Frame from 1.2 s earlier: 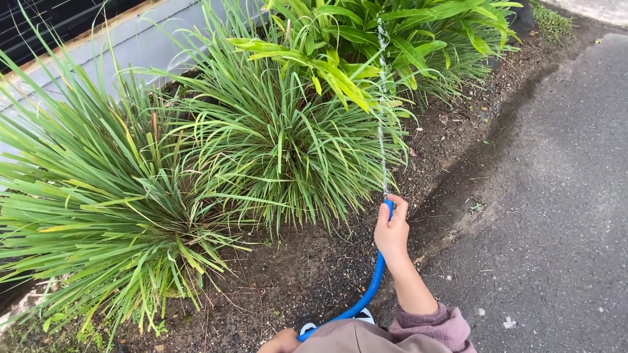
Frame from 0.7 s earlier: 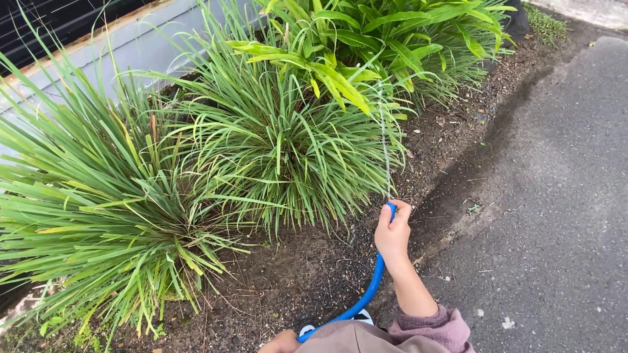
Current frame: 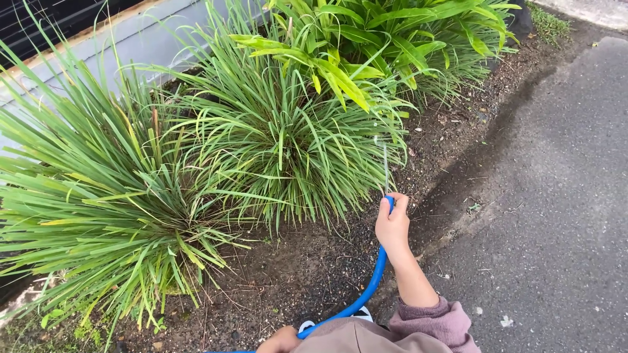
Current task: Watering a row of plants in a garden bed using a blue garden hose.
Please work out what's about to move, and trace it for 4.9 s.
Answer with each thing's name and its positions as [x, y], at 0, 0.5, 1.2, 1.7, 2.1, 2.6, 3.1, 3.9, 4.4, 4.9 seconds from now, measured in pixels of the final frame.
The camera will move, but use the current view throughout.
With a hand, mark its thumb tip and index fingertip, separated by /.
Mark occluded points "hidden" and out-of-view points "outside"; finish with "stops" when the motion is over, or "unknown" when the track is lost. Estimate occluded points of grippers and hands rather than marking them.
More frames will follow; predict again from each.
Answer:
blue garden hose: [374, 284] [372, 289] [373, 291] [374, 292] [373, 291] [373, 289] [371, 287] [366, 284] [367, 284] [366, 295]
right hand: [386, 200]/[387, 199] [383, 207]/[384, 205] [386, 211]/[386, 209] [387, 211]/[388, 208] [387, 212]/[390, 208] [388, 211]/[391, 208] [390, 209]/[392, 206] [391, 210]/[395, 206] [384, 209]/[387, 206] [367, 220]/[369, 218]

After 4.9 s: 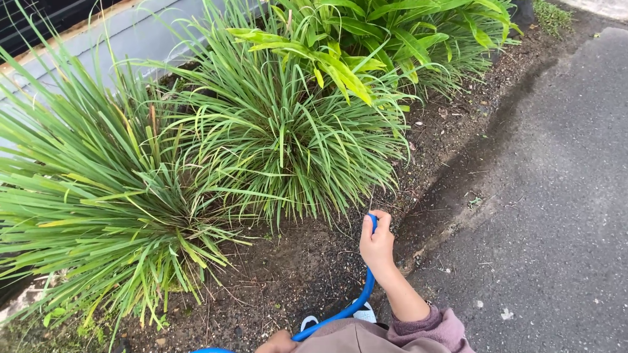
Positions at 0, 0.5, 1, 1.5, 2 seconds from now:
right hand: [368, 218]/[370, 215] [361, 231]/[362, 228] [360, 235]/[363, 231] [371, 233]/[374, 228] [383, 233]/[387, 229]

